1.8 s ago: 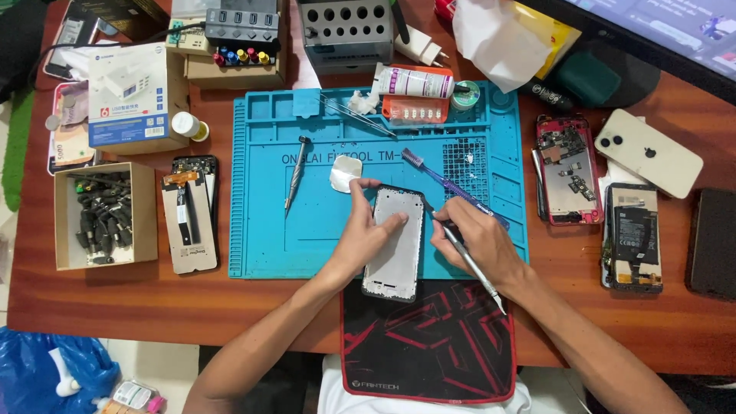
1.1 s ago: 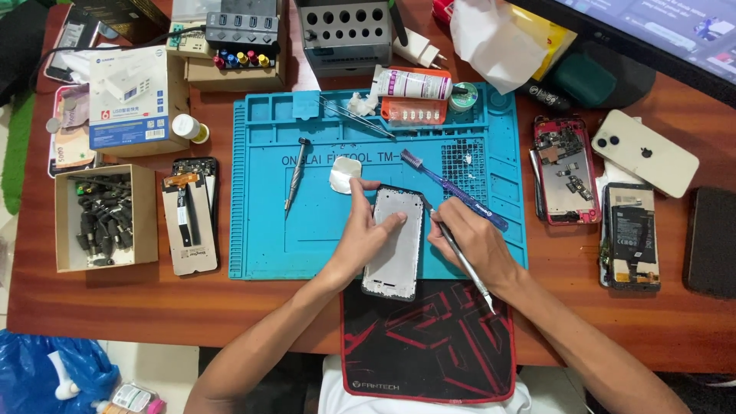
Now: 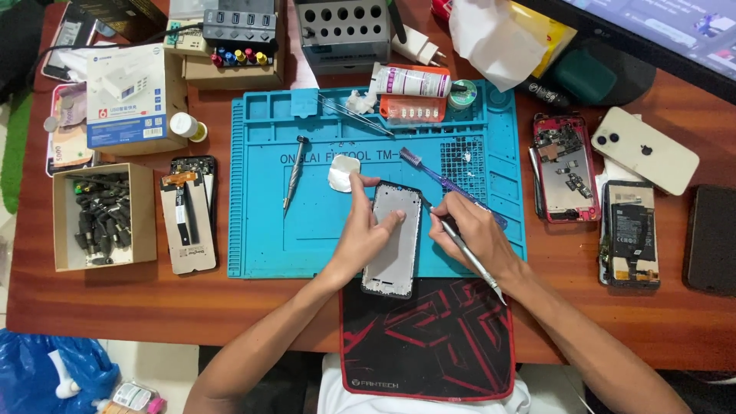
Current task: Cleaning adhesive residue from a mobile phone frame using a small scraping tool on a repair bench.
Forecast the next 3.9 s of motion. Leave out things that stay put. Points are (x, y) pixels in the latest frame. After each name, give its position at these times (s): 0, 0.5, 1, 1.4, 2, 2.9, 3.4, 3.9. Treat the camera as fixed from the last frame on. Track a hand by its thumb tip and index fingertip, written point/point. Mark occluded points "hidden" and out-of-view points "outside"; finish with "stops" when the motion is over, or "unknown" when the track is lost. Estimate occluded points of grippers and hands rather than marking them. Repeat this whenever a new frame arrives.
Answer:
black phone frame with silver plate: (392, 240) (387, 234) (384, 233) (388, 237) (380, 232) (394, 242) (389, 241) (376, 231)
silver scraping tool: (466, 251) (462, 247) (467, 233) (464, 238) (461, 237) (458, 245) (457, 246) (466, 236)
right hand: (433, 217)/(436, 217) (431, 216)/(432, 216) (439, 208)/(440, 199) (434, 212)/(436, 208) (431, 209)/(431, 209) (435, 220)/(437, 219) (435, 221)/(434, 221) (430, 209)/(431, 210)

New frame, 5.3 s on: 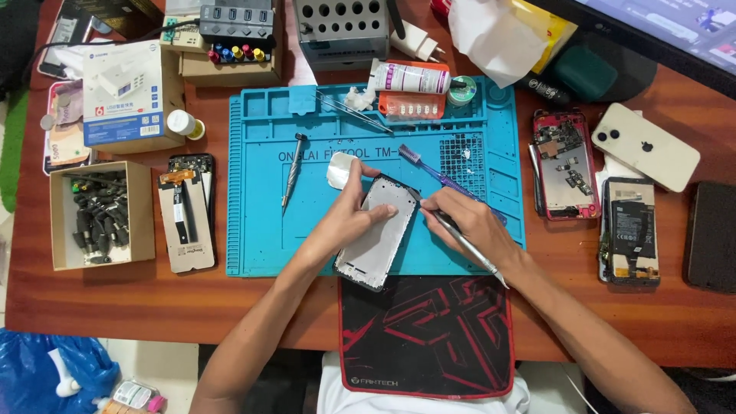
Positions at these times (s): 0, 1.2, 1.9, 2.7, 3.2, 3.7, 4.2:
black phone frame with silver plate: (377, 232) (379, 233) (387, 239) (396, 242) (395, 243) (381, 235) (392, 241)
left hand: (391, 208)/(377, 176) (387, 210)/(374, 178) (404, 214)/(384, 179) (405, 219)/(389, 184) (404, 218)/(390, 185) (395, 211)/(378, 179) (403, 217)/(388, 185)
right hand: (424, 210)/(426, 212) (429, 217)/(435, 217) (439, 211)/(441, 205) (436, 217)/(438, 214) stops

